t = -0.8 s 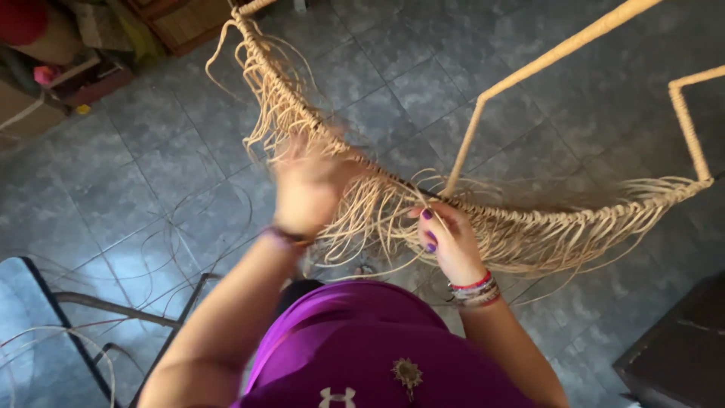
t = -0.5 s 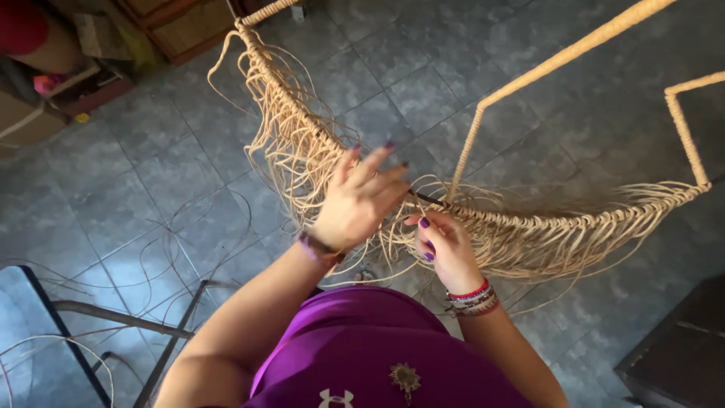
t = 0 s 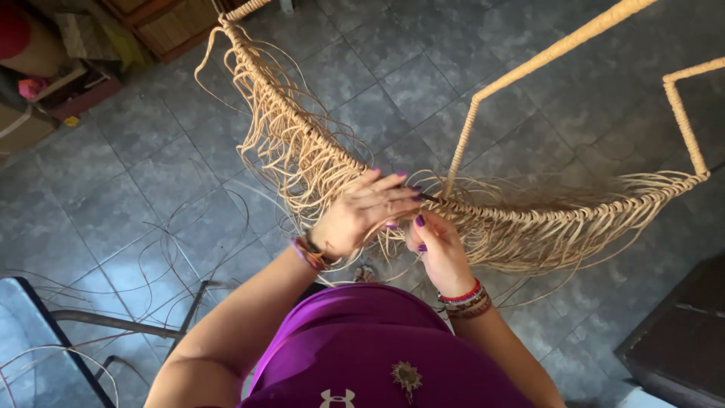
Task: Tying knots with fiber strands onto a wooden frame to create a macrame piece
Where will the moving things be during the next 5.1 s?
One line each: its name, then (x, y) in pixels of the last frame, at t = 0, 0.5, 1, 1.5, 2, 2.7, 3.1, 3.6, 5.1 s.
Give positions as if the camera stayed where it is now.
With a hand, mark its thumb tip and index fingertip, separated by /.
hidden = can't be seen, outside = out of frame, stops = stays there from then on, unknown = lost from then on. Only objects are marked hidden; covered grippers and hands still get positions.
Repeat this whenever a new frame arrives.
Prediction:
fiber-wrapped frame with knotted fringe: (439, 202) (439, 202) (439, 202) (439, 202) (431, 232) (435, 212) (444, 200) (452, 197) (457, 207)
tan fiber strand: (406, 215) (367, 117) (373, 98) (376, 217) (357, 225) (393, 223) hidden hidden hidden
left hand: (398, 221)/(417, 205) (396, 119)/(387, 144) (400, 90)/(393, 117) (382, 212)/(394, 242) (360, 235)/(361, 264) (388, 244)/(388, 244) (370, 250)/(398, 241) (377, 191)/(370, 196) (389, 189)/(376, 180)
right hand: (420, 220)/(403, 218) (410, 222)/(406, 217) (414, 230)/(400, 232) (393, 252)/(391, 238) (452, 160)/(449, 166) (406, 204)/(418, 206) (418, 198)/(421, 194) (421, 191)/(431, 191) (426, 205)/(433, 204)

